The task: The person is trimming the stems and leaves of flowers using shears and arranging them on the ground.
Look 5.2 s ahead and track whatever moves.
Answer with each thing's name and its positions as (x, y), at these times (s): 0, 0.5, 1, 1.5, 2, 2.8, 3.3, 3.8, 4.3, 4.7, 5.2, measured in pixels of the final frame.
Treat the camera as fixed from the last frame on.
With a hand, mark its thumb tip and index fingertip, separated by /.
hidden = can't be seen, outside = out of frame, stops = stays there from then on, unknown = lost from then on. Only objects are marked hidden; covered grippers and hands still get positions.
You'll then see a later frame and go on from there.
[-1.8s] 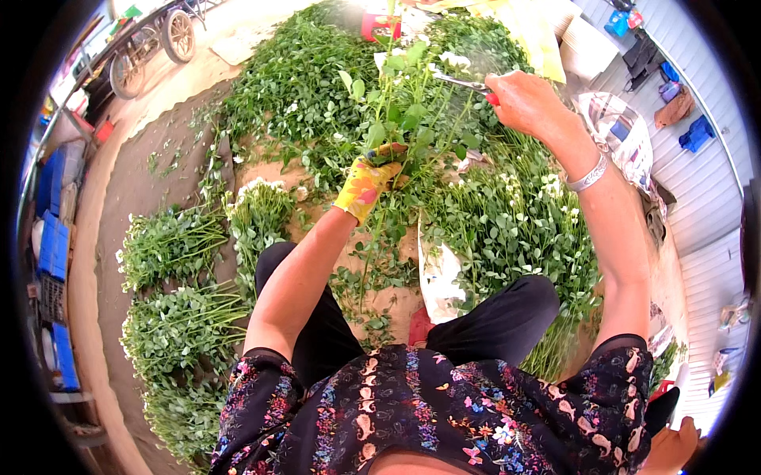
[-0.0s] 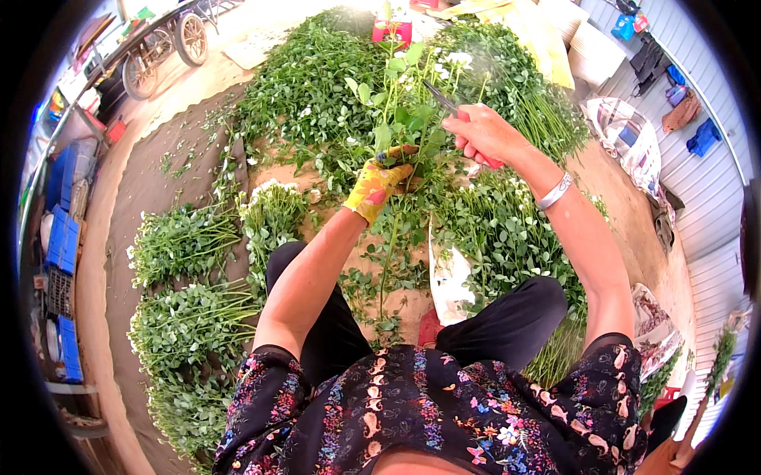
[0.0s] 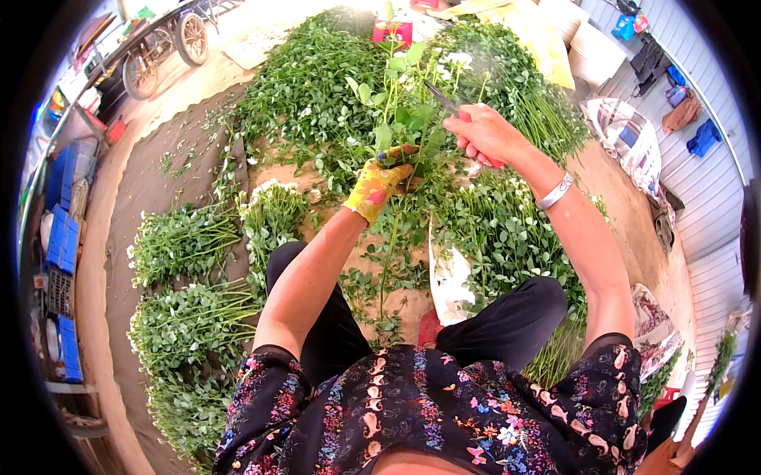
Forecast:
red-handled shears: (461, 118) (450, 133) (440, 131) (444, 143) (425, 203) (439, 207) (444, 218) (430, 205) (472, 175) (474, 143) (465, 145)
long white flower stem with broad leaves: (395, 160) (391, 158) (391, 154) (387, 153) (386, 173) (409, 175) (405, 153) (399, 153) (395, 155) (405, 163) (408, 166)
left hand: (412, 166)/(415, 151) (409, 166)/(412, 150) (409, 165)/(411, 149) (408, 163)/(408, 149) (368, 125)/(388, 131) (399, 149)/(418, 147) (403, 154)/(401, 145) (388, 153)/(391, 141) (393, 161)/(397, 151) (406, 162)/(405, 156) (408, 167)/(409, 159)
right hand: (448, 121)/(464, 136) (440, 132)/(443, 146) (432, 130)/(426, 146) (436, 155)/(448, 165) (436, 214)/(444, 208) (445, 217)/(446, 204) (443, 218)/(442, 208) (428, 226)/(429, 225) (463, 184)/(467, 186) (466, 150)/(475, 146) (458, 152)/(469, 152)

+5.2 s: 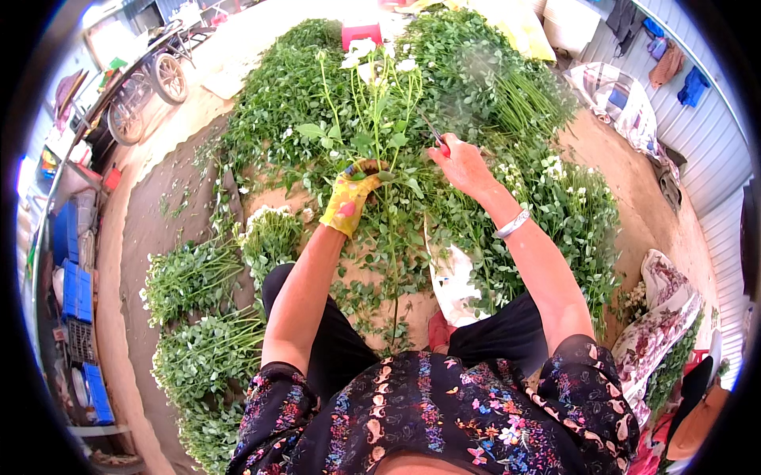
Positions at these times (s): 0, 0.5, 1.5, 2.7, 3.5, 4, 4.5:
red-handled shears: (439, 141) (445, 132) (450, 118) (438, 152) (391, 179) (422, 155) (461, 196)
long white flower stem with broad leaves: (383, 175) (385, 174) (386, 173) (331, 151) (336, 166) (173, 282) (238, 431)
left hand: (383, 175)/(383, 167) (382, 177)/(384, 169) (390, 179)/(391, 168) (339, 163)/(340, 154) (371, 175)/(366, 166) (168, 270)/(169, 266) (239, 425)/(238, 426)
right hand: (432, 150)/(445, 148) (435, 144)/(441, 149) (459, 126)/(471, 122) (432, 170)/(433, 169) (386, 189)/(381, 182) (425, 171)/(417, 165) (455, 206)/(450, 200)

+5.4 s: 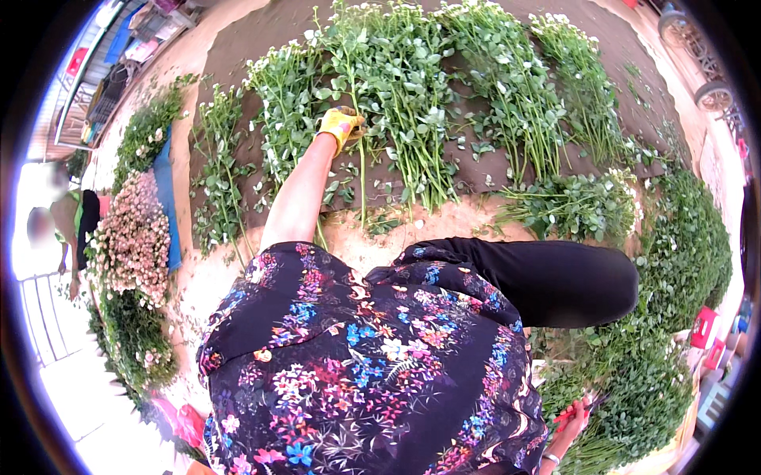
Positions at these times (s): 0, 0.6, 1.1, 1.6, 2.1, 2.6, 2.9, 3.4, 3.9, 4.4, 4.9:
red-handled shears: (583, 408) (583, 402) (586, 391) (588, 397) (575, 413) (569, 418) (567, 412) (571, 416) (570, 417) (574, 412) (581, 403)
long white flower stem with broad leaves: (358, 116) (279, 155) (282, 164) (347, 115) (394, 122) (371, 123) (351, 112) (376, 126) (383, 125) (362, 137) (357, 123)
left hand: (363, 119)/(360, 113) (283, 159)/(280, 156) (281, 163)/(280, 156) (347, 124)/(340, 109) (391, 137)/(384, 134) (382, 125)/(372, 107) (364, 121)/(351, 99) (387, 131)/(381, 124) (390, 132)/(392, 116) (366, 141)/(362, 129) (359, 129)/(358, 120)
right hand: (583, 402)/(586, 397) (581, 394)/(584, 389) (582, 386)/(584, 382) (585, 391)/(588, 386) (572, 409)/(576, 403) (565, 413)/(569, 408) (566, 410)/(570, 404) (567, 411)/(571, 405) (568, 412)/(572, 406) (570, 408)/(575, 402) (576, 400)/(580, 394)

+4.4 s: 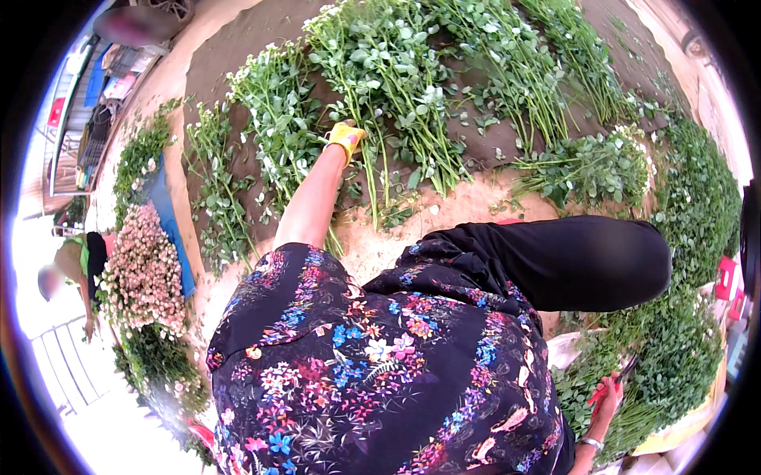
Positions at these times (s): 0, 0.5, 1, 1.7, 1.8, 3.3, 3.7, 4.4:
red-handled shears: (615, 381) (621, 371) (623, 367) (621, 364) (620, 363) (618, 370) (620, 366) (610, 356)
long white flower stem with broad leaves: (360, 131) (353, 117) (286, 118) (298, 165) (298, 166) (305, 168) (303, 151) (316, 60)
left hand: (366, 133)/(359, 122) (356, 121)/(355, 113) (276, 116)/(277, 101) (300, 165)/(299, 163) (300, 166)/(299, 165) (316, 164)/(309, 164) (321, 149)/(301, 143) (405, 87)/(386, 91)
right hand: (611, 378)/(614, 371) (616, 369)/(619, 362) (619, 363)/(622, 356) (618, 360)/(621, 352) (618, 360)/(621, 351) (615, 365)/(619, 357) (616, 366)/(620, 358) (600, 357)/(601, 353)

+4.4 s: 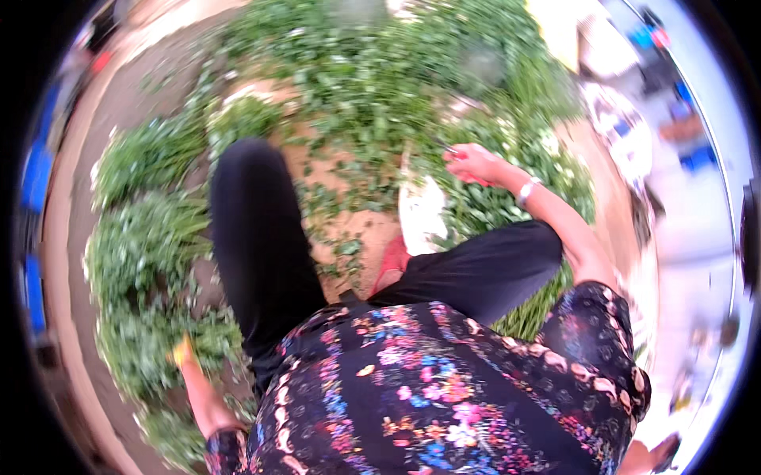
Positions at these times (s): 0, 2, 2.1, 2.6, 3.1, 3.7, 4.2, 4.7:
red-handled shears: (452, 152) (414, 105) (421, 103) (447, 94) (436, 106) (446, 93) (493, 49) (497, 53)
branched white flower stem: hidden (393, 52) (389, 47) (396, 49) (403, 59) (406, 44) (414, 53) (421, 64)
left hand: (186, 329)/(190, 345) (398, 56)/(401, 56) (398, 52)/(400, 55) (404, 58)/(405, 57) (405, 71)/(408, 67) (409, 50)/(416, 46) (415, 60)/(422, 58) (422, 75)/(428, 73)
right hand: (450, 168)/(448, 164) (421, 118)/(413, 96) (427, 119)/(419, 97) (447, 108)/(451, 94) (443, 119)/(445, 112) (446, 102)/(455, 104) (488, 58)/(498, 43) (491, 60)/(500, 50)

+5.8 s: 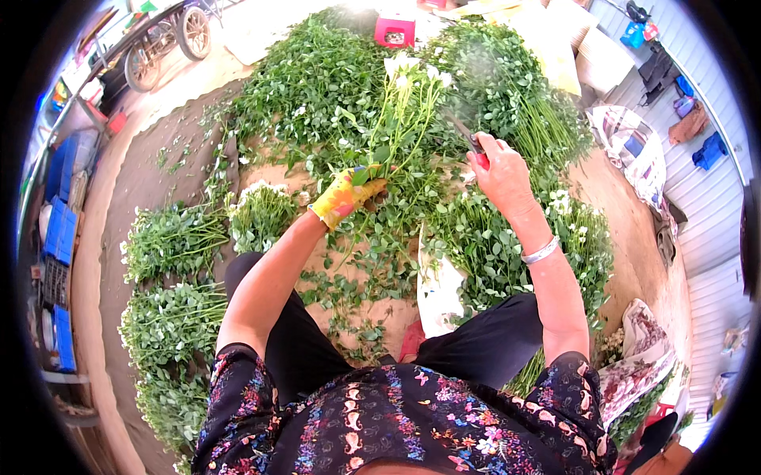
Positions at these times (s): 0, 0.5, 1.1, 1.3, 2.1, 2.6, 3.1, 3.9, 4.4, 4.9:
red-handled shears: (473, 144) (474, 148) (482, 163) (480, 153) (418, 186) (426, 164) (462, 141) (474, 139) (484, 151) (470, 147)
branched white flower stem: (380, 170) (378, 172) (377, 187) (389, 177) (372, 155) (358, 157) (376, 172) (378, 177) (370, 177) (388, 185)
left hand: (383, 183)/(390, 175) (382, 187)/(388, 177) (382, 195)/(387, 188) (390, 188)/(395, 168) (375, 164)/(369, 135) (368, 172)/(364, 159) (380, 191)/(384, 179) (384, 196)/(384, 185) (372, 194)/(374, 179) (390, 206)/(390, 194)
right hand: (473, 155)/(478, 139) (477, 160)/(483, 148) (482, 174)/(489, 168) (471, 162)/(473, 159) (412, 203)/(414, 189) (418, 180)/(427, 164) (452, 153)/(464, 135) (470, 151)/(480, 136) (495, 167)/(498, 153) (473, 158)/(481, 147)

